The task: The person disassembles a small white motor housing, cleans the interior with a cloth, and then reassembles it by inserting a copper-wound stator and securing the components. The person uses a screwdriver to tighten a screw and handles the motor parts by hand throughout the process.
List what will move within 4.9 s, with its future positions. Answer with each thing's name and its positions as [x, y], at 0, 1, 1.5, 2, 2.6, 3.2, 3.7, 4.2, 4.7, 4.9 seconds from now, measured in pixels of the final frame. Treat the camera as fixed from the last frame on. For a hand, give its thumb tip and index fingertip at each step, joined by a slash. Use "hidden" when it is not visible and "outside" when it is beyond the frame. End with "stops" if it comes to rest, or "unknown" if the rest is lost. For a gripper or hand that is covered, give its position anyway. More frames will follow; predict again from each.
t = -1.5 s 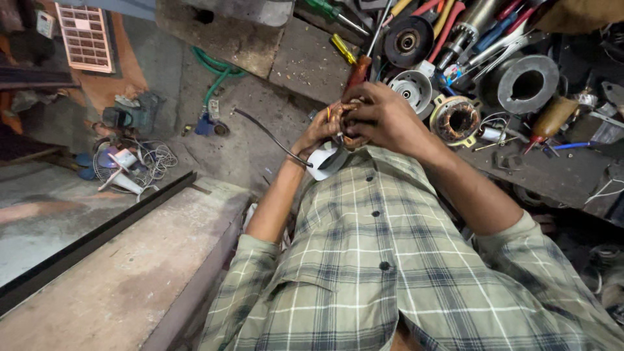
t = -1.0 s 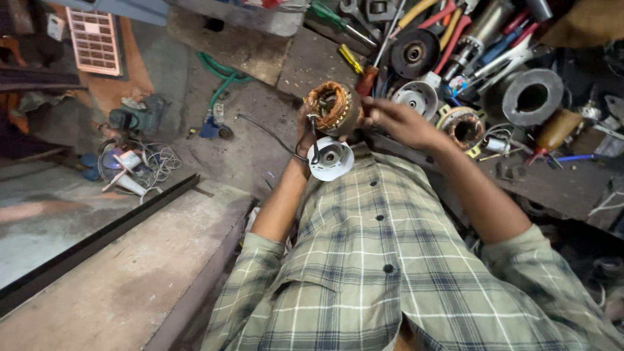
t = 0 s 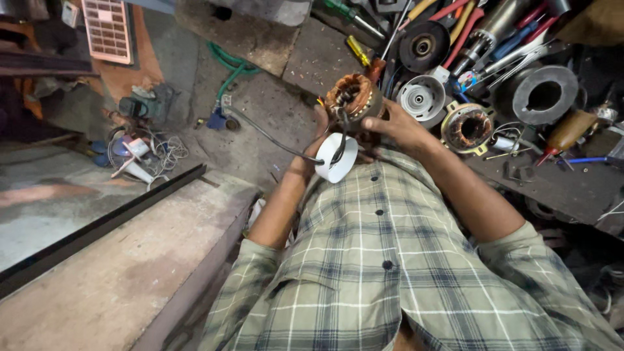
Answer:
copper-wound stator with rotor shaft: [356, 101] [391, 94] [391, 103] [377, 118] [368, 134] [371, 140] [370, 139] [384, 118] [378, 113] [375, 112]
white motor end cap with black cable: [336, 158] [331, 136] [299, 152] [302, 138] [321, 154] [333, 150] [341, 111] [341, 113] [353, 107] [351, 105]
left hand: [315, 102]/[363, 96] [300, 111]/[319, 105] [282, 138]/[287, 122] [290, 73]/[301, 87] [313, 102]/[328, 108] [310, 125]/[346, 123] [335, 138]/[331, 120] [357, 149]/[330, 100] [358, 140]/[342, 94] [353, 135]/[341, 94]
right hand: [364, 126]/[358, 103] [366, 119]/[425, 69] [359, 140]/[425, 79] [369, 136]/[410, 100] [366, 143]/[395, 116] [377, 148]/[390, 130] [377, 146]/[389, 133] [375, 148]/[405, 102] [379, 140]/[398, 98] [382, 144]/[395, 96]

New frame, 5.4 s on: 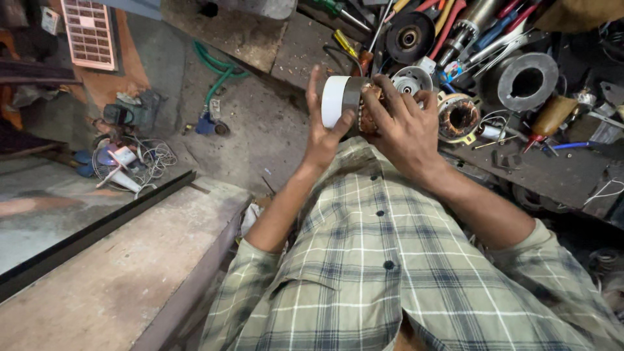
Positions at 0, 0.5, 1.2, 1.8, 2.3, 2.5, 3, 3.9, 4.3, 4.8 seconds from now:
copper-wound stator with rotor shaft: [358, 105] [345, 106] [355, 120] [359, 133] [345, 133] [349, 135] [344, 144] [356, 140] [356, 138] [353, 122]
white motor end cap with black cable: [334, 101] [320, 91] [331, 89] [329, 110] [330, 110] [330, 110] [330, 110] [342, 98] [339, 96] [334, 99]
left hand: [348, 113]/[321, 74] [304, 98]/[337, 70] [310, 90]/[359, 83] [324, 123]/[351, 110] [308, 104]/[361, 108] [310, 104]/[361, 112] [298, 115]/[352, 115] [297, 111]/[364, 103] [300, 126]/[358, 107] [320, 123]/[348, 100]
right hand: [367, 136]/[368, 88] [358, 156]/[382, 56] [342, 153]/[362, 84] [359, 163]/[359, 89] [365, 171]/[362, 88] [360, 172]/[352, 92] [354, 176]/[360, 101] [353, 165]/[379, 103] [352, 168]/[380, 102] [367, 171]/[373, 108]

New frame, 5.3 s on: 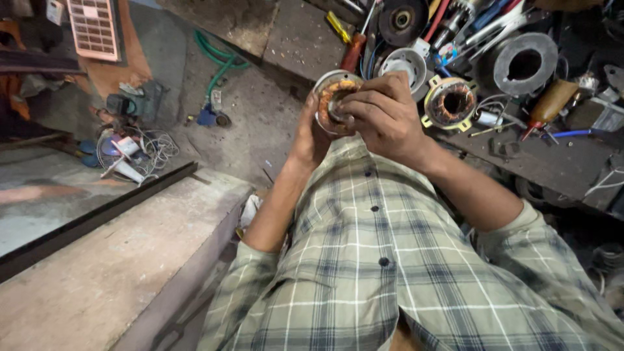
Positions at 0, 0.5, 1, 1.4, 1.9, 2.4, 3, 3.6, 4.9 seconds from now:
copper-wound stator with rotor shaft: [339, 103] [346, 98] [342, 97] [343, 97] [325, 96] [277, 74] [301, 99] [323, 129] [322, 103]
white motor end cap with black cable: [329, 78] [336, 76] [332, 75] [323, 75] [313, 75] [305, 73] [292, 68] [325, 96] [325, 78]
left hand: [309, 95]/[337, 83] [319, 90]/[347, 80] [314, 88]/[339, 79] [311, 88]/[344, 81] [291, 86]/[321, 77] [242, 69]/[283, 58] [268, 87]/[290, 73] [294, 119]/[312, 93] [294, 87]/[310, 84]
right hand: [351, 117]/[344, 105] [348, 108]/[351, 96] [348, 107]/[344, 97] [341, 115]/[347, 81] [322, 122]/[341, 70] [322, 117]/[319, 99] [311, 142]/[316, 68] [345, 120]/[335, 87] [329, 136]/[342, 67]

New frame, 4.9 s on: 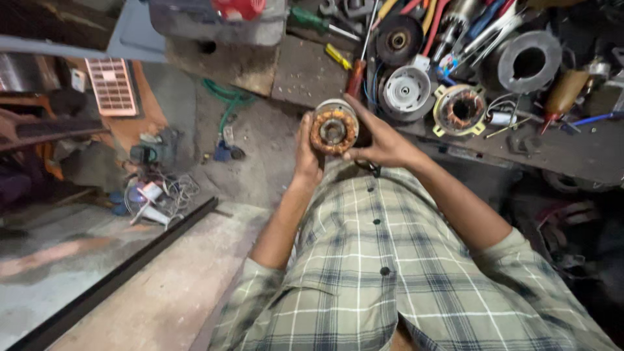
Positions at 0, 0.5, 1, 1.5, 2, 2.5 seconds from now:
copper-wound stator with rotor shaft: [333, 129] [341, 125] [358, 126] [331, 142] [330, 140] [315, 131]
white motor end cap with black cable: [332, 105] [339, 101] [349, 102] [335, 112] [321, 122] hidden
left hand: [304, 117]/[319, 112] [321, 109]/[336, 108] [331, 108]/[346, 102] [306, 137]/[326, 128] [304, 135]/[311, 131] [293, 120]/[304, 117]
right hand: [345, 160]/[347, 93] [342, 142]/[350, 130] [365, 143]/[366, 131] [399, 124]/[421, 73] [397, 117]/[414, 61] [575, 110]/[576, 90]

